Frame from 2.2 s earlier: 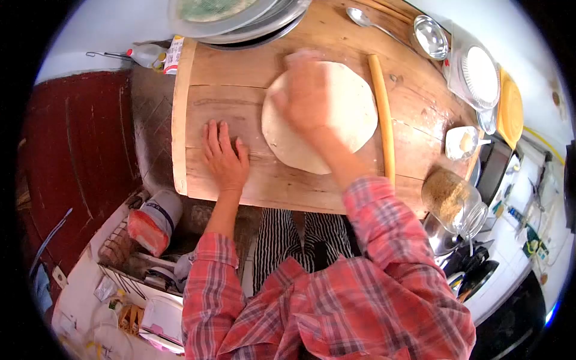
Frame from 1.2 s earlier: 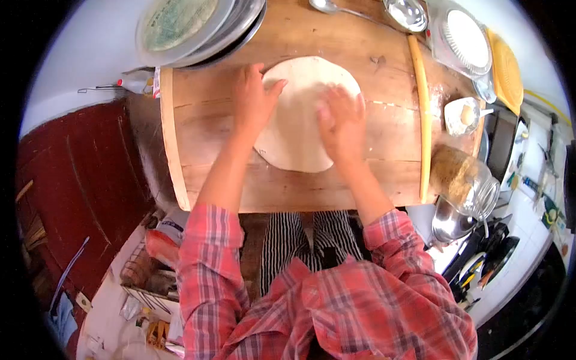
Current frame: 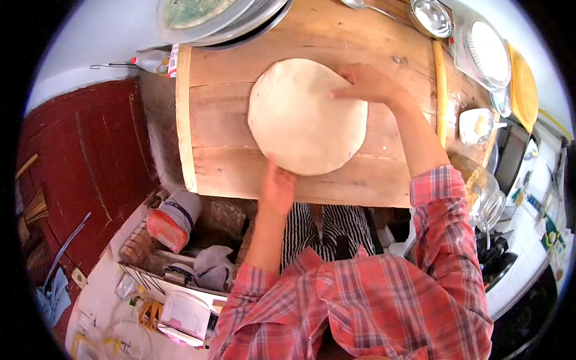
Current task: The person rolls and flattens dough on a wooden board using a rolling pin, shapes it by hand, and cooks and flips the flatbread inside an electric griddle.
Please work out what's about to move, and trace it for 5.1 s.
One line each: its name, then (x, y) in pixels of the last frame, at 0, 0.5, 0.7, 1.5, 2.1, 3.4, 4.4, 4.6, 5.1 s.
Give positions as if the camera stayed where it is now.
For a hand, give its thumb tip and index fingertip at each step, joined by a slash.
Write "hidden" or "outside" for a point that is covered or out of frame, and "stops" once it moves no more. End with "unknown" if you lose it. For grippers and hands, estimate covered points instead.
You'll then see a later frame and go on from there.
round flat dough: (307, 117) (312, 112) (311, 110) (304, 122) (304, 122) (304, 122) (304, 122) (304, 117) (293, 128)
long wooden rolling pin: (442, 110) (442, 110) (443, 115) (319, 149) (327, 180) (303, 100) (293, 34) stops
left hand: (271, 152)/(279, 147) (281, 142)/(281, 138) (288, 131)/(283, 125) (248, 136)/(233, 117) (253, 197)/(251, 182) (220, 100)/(201, 82) (255, 86)/(230, 75) (276, 83)/(254, 75) (242, 133)/(235, 124)
right hand: (335, 99)/(337, 83) (419, 118)/(436, 106) (427, 158)/(442, 151) (368, 122)/(384, 99) (376, 178)/(382, 154) (350, 74)/(365, 51) (350, 89)/(364, 68) (342, 90)/(357, 67) (343, 111)/(334, 88)

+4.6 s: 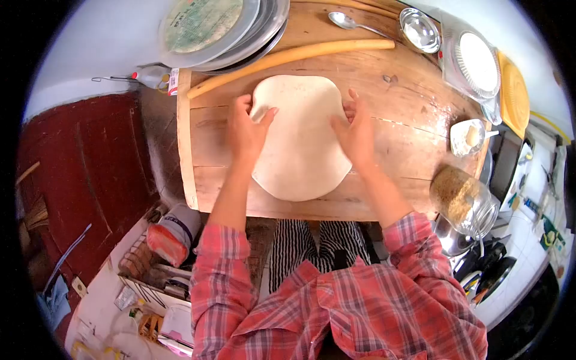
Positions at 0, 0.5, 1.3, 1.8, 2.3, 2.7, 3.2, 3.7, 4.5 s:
round flat dough: (299, 137) (288, 149) (309, 141) (306, 138) stops
long wooden rolling pin: (288, 55) (288, 55) (288, 55) (288, 55) (293, 70) (309, 170) (315, 187) (295, 116) (303, 132)
left hand: (271, 107)/(250, 99) (240, 157)/(234, 149) (261, 147)/(264, 145) (253, 152)/(254, 159) (215, 155)/(208, 152) (241, 174)/(229, 156) (251, 208)/(242, 190) (201, 104)/(183, 89) (233, 154)/(214, 138)
right hand: (333, 112)/(347, 90) (333, 136)/(325, 113) (344, 119)/(354, 119) (352, 115)/(357, 120) (370, 85)/(372, 69) (371, 153)/(382, 130) (374, 181)/(381, 162) (372, 62)/(383, 41) (369, 112)/(381, 90)

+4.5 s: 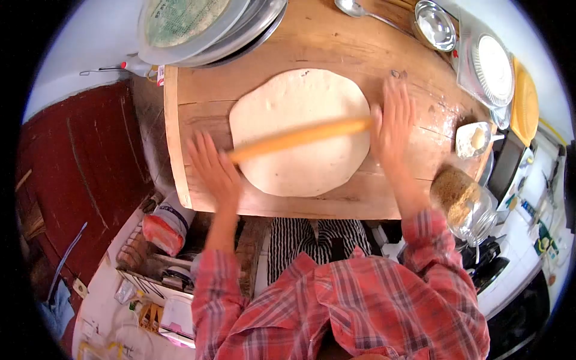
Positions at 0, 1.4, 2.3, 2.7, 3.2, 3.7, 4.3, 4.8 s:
round flat dough: (301, 132) (301, 132) (295, 134) (294, 131) (311, 144) (316, 145) (308, 138) (309, 136)
long wooden rolling pin: (301, 136) (276, 56) stops
left hand: (225, 155)/(204, 137) (245, 113)/(224, 93) (232, 126)/(228, 121) (279, 179)/(275, 172) (269, 196)/(276, 186) (277, 192)/(273, 184) (263, 167)/(265, 167) (262, 178)/(261, 179)
right hand: (375, 111)/(389, 88) (339, 103)/(352, 79) (343, 105)/(343, 92) (339, 164)/(342, 150) (366, 168)/(364, 160) (354, 110)/(356, 99) (327, 90)/(335, 83) (340, 99)/(342, 90)

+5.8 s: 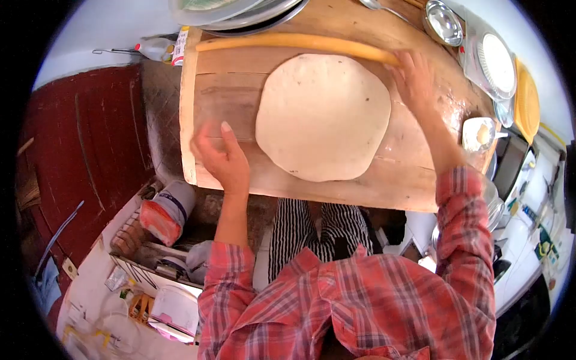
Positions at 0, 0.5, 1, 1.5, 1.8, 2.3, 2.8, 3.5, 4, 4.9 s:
long wooden rolling pin: (304, 40) (320, 140) (312, 177) (314, 174) (325, 104) (320, 74) (325, 63) (313, 133) (320, 157) (325, 166)
left hand: (225, 126)/(211, 122) (259, 107)/(253, 83) (255, 188)/(244, 163) (251, 188)/(238, 164) (241, 58)/(226, 39) (216, 47)/(207, 42) (228, 43)/(210, 29) (221, 126)/(220, 116) (229, 158)/(226, 145) (249, 163)/(235, 142)
right hand: (390, 67)/(396, 54) (397, 128)/(411, 109) (374, 190)/(390, 172) (373, 190)/(389, 172) (410, 86)/(429, 68) (388, 56)/(412, 41) (388, 49)/(408, 32) (367, 148)/(389, 126) (365, 170)/(386, 149) (374, 172)/(393, 154)

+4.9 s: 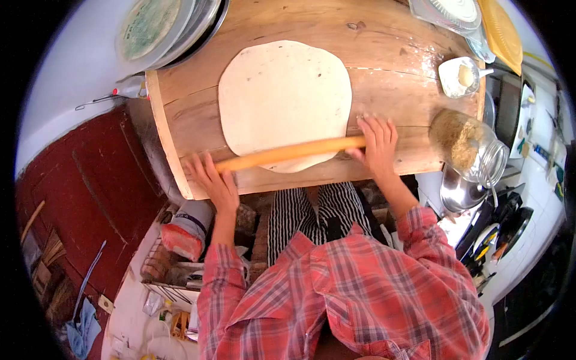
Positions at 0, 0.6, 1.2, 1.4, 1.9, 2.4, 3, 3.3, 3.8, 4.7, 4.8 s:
round flat dough: (285, 105) (285, 105) (285, 105) (286, 107) (280, 105) (285, 104) (285, 103) (286, 103) (285, 103) (303, 119) (304, 118)
long wooden rolling pin: (292, 152) (283, 89) (267, 21) stops
left hand: (224, 168)/(208, 154) (206, 99)/(190, 86) (241, 76)/(224, 65) (240, 72)/(229, 72) (224, 82)/(224, 84) (254, 145)/(251, 147) (264, 152)/(265, 153) (258, 159)/(260, 160) (238, 155)/(251, 150) (281, 174)/(282, 167) (261, 171)/(267, 164)
right hand: (348, 145)/(361, 121) (348, 68)/(358, 48) (309, 67)/(315, 44) (304, 64)/(312, 47) (302, 69)/(305, 61) (332, 127)/(336, 116) (328, 142)/(332, 138) (327, 150)/(329, 141) (315, 159)/(318, 152) (357, 130)/(355, 126) (361, 121)/(358, 122)

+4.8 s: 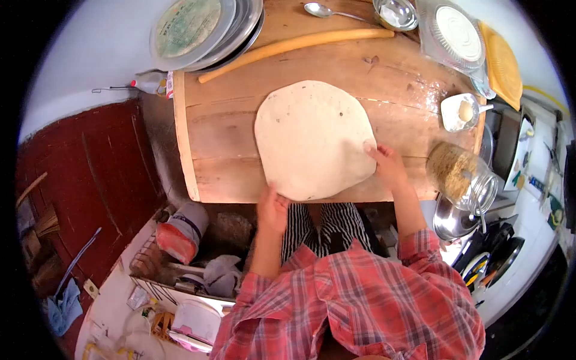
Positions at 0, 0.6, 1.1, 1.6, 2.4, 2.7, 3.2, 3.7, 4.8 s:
round flat dough: (314, 139) (314, 139) (302, 132) (295, 126) (303, 125) stops
left hand: (271, 183)/(276, 178) (268, 129)/(270, 132) (248, 131)/(253, 132) (299, 175)/(297, 173) (256, 98)/(252, 106) (258, 104)/(256, 110) (254, 129)/(252, 136) (257, 141)/(256, 147) (282, 172)/(286, 177)
right hand: (366, 148)/(363, 148) (356, 136)/(358, 137) (336, 103)/(342, 99) (334, 101)/(343, 98) (301, 74)/(308, 66) (334, 92)/(346, 89) (352, 119)/(357, 124) (357, 136)/(358, 140) (348, 166)/(347, 166)

